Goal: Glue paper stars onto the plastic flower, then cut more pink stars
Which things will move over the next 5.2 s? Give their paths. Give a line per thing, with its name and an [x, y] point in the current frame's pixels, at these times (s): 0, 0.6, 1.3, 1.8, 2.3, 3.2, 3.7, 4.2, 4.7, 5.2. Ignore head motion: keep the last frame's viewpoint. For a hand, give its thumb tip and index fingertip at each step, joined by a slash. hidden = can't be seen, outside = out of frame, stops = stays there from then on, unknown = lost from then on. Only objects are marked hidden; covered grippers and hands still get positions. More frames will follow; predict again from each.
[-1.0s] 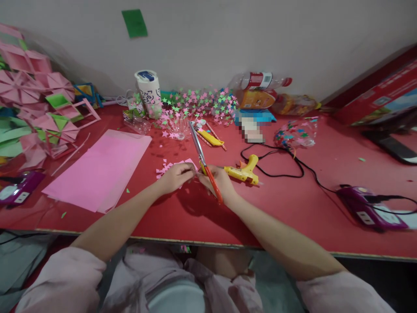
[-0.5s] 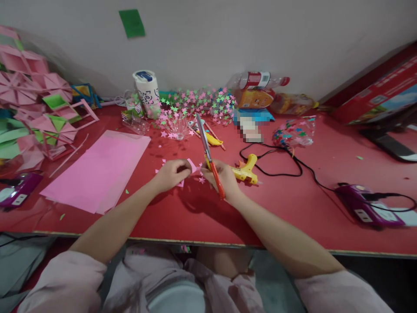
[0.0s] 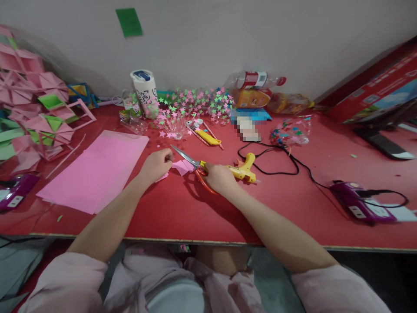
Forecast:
scissors with orange and yellow handles: [197, 167] [196, 166] [197, 169] [206, 166] [210, 162] [212, 159] [210, 160] [211, 157] [200, 161] [203, 162]
small folded pink paper piece: hidden hidden hidden hidden hidden [176, 158] [169, 160] [197, 163] [186, 162] [167, 143]
left hand: [167, 162]/[171, 162] [163, 163]/[168, 161] [165, 162]/[169, 163] [174, 164]/[173, 160] [178, 168]/[179, 162] [172, 157]/[174, 158] [165, 159]/[169, 157] [197, 163]/[196, 159] [192, 165]/[189, 165] [169, 142]/[166, 147]
right hand: [203, 173]/[204, 171] [197, 174]/[201, 173] [196, 177]/[201, 179] [200, 170]/[209, 176] [203, 165]/[206, 171] [207, 162]/[217, 168] [207, 164]/[218, 169] [204, 163]/[208, 167] [195, 168]/[201, 171] [195, 173]/[210, 174]

